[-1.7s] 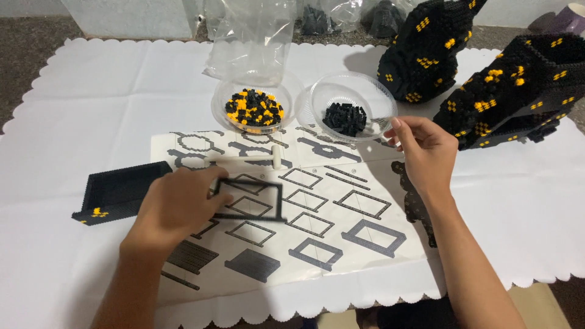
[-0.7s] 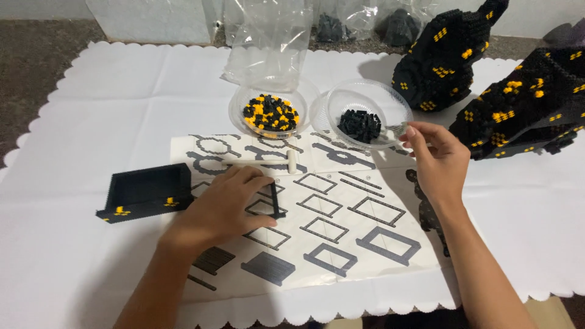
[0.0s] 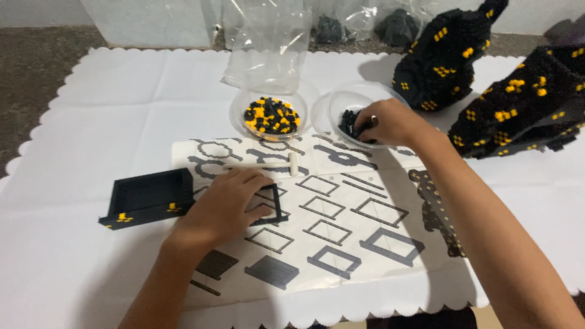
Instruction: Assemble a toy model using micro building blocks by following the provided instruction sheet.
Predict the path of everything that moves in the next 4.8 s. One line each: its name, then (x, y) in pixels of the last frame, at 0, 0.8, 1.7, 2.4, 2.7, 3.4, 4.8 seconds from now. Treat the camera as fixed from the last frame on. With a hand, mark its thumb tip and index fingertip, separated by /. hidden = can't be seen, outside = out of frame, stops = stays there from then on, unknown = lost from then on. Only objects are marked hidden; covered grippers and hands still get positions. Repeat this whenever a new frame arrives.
black rectangular block frame: (256, 205) (256, 211) (227, 205) (200, 212) stops
small black block strip: hidden (379, 108) hidden hidden hidden hidden (368, 148)
left hand: (272, 210)/(271, 184) (264, 204)/(271, 184) (212, 203)/(230, 182) (288, 122)/(290, 117) (283, 117)/(280, 118) (285, 109)/(280, 117) (314, 191)/(315, 191)
right hand: (361, 138)/(356, 123) (379, 114)/(373, 106) (380, 127)/(371, 117) (380, 119)/(377, 111) (401, 130)/(397, 122) (332, 188)/(330, 173) (375, 158)/(369, 147)

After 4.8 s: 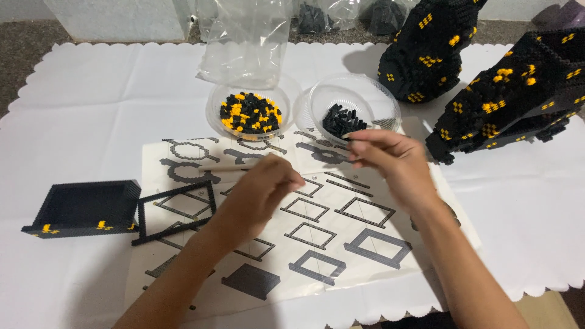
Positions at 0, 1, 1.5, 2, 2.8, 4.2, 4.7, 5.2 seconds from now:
small white mallet: (245, 166) (245, 166) (245, 166) (245, 166) (245, 166) (250, 163) (272, 190) (271, 183)
small black block strip: (349, 139) (307, 175) (305, 176) (304, 177) (304, 178) (287, 201) stops
left hand: (296, 184)/(297, 184) (296, 177)/(302, 164) (295, 178)/(301, 165) (298, 180)/(303, 167) (296, 179)/(302, 164) (260, 166)/(260, 157) (283, 191)/(286, 193) (274, 191)/(277, 197)
right hand: (357, 149)/(350, 138) (312, 182)/(309, 167) (309, 183)/(305, 169) (311, 183)/(306, 169) (308, 185)/(305, 172) (298, 204)/(291, 196) (303, 202)/(299, 182) (300, 204)/(296, 182)

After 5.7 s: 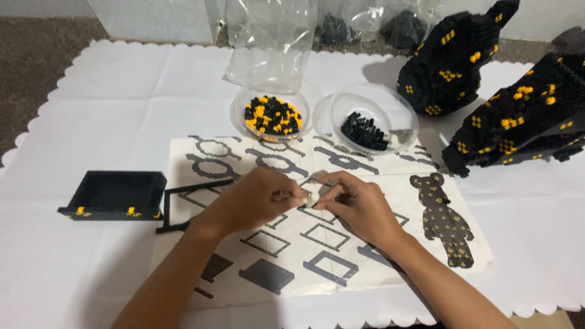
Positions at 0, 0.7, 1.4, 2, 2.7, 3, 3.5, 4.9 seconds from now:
small white mallet: (300, 195) (303, 179) (267, 157) (249, 161) (219, 167) stops
small black block strip: (308, 206) (311, 196) (383, 143) (367, 157) (332, 184) (330, 179) (330, 177) (330, 172)
left hand: (299, 195)/(301, 201) (301, 177)/(304, 183) (261, 165)/(270, 153) (251, 154)/(256, 148) (322, 182)/(327, 176) (293, 159)/(290, 134) (265, 151)/(277, 130) (212, 110)/(210, 108)
right hand: (321, 206)/(316, 182) (326, 199)/(322, 176) (383, 156)/(394, 128) (367, 169)/(374, 142) (335, 196)/(333, 176) (339, 189)/(336, 174) (338, 188)/(335, 173) (338, 180)/(334, 169)

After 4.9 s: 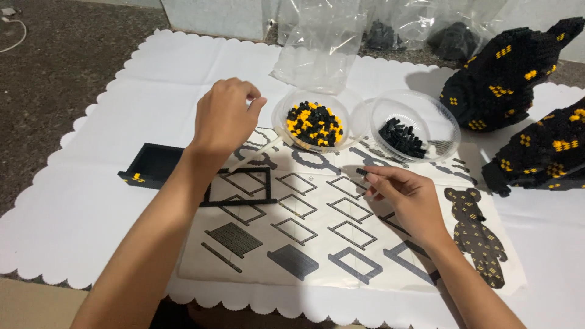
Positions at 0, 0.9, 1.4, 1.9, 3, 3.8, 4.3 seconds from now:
small black block strip: (363, 172) (365, 174) (364, 172) (438, 144) (412, 149) (370, 177) (363, 181)
clear bowl of yellow and black blocks: (314, 122) (314, 122) (314, 122) (329, 127) (314, 123) stops
left hand: (258, 100)/(257, 98) (332, 129)/(342, 127) (330, 128)/(340, 122) (341, 115)/(342, 114) (322, 150)/(327, 137) (347, 175)/(350, 167) (351, 181)/(353, 173)
right hand: (370, 180)/(367, 169) (372, 182)/(368, 171) (374, 183)/(369, 171) (443, 152)/(440, 145) (421, 164)/(416, 147) (385, 187)/(375, 176) (379, 190)/(370, 178)

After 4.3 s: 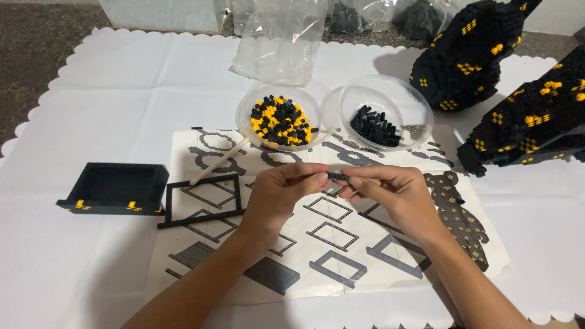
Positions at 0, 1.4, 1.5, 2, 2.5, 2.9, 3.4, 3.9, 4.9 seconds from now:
small black block strip: (338, 176) (338, 178) (338, 178) (379, 152) (358, 171) (341, 180) (340, 181) (341, 182) (345, 184)
left hand: (325, 178)/(327, 169) (325, 176)/(325, 170) (327, 177)/(326, 171) (324, 179)/(324, 167) (330, 184)/(330, 173) (329, 185)/(331, 175) (329, 185)/(330, 174) (330, 184)/(331, 176) (332, 185)/(333, 180)
right hand: (355, 184)/(345, 172) (356, 184)/(346, 172) (356, 184)/(346, 172) (393, 158)/(383, 145) (372, 179)/(365, 165) (354, 190)/(349, 175) (351, 191)/(347, 178) (352, 192)/(348, 177) (360, 187)/(346, 178)

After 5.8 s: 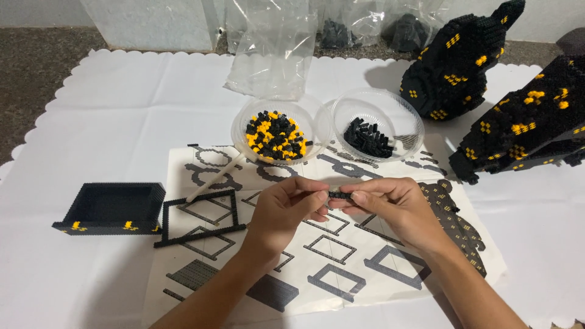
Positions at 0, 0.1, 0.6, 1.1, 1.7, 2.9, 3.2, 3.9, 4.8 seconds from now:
small black block strip: (339, 195) (340, 195) (349, 196) (351, 201) (342, 206) (420, 134) (419, 139) (417, 138) (396, 158)
tiny black block: hidden hidden hidden hidden hidden hidden (309, 170) (287, 156) (307, 171)
left hand: (325, 194)/(327, 192) (325, 194)/(328, 192) (333, 197)/(333, 195) (334, 204)/(337, 198) (327, 208)/(324, 201) (370, 128)/(374, 126) (310, 171)/(314, 163) (285, 166)/(287, 155) (306, 178)/(310, 161)
right hand: (352, 196)/(340, 190) (352, 197)/(340, 190) (361, 197)/(350, 188) (366, 203)/(354, 195) (354, 206)/(341, 199) (434, 142)/(428, 131) (431, 144)/(433, 133) (429, 143)/(418, 135) (393, 164)/(390, 150)

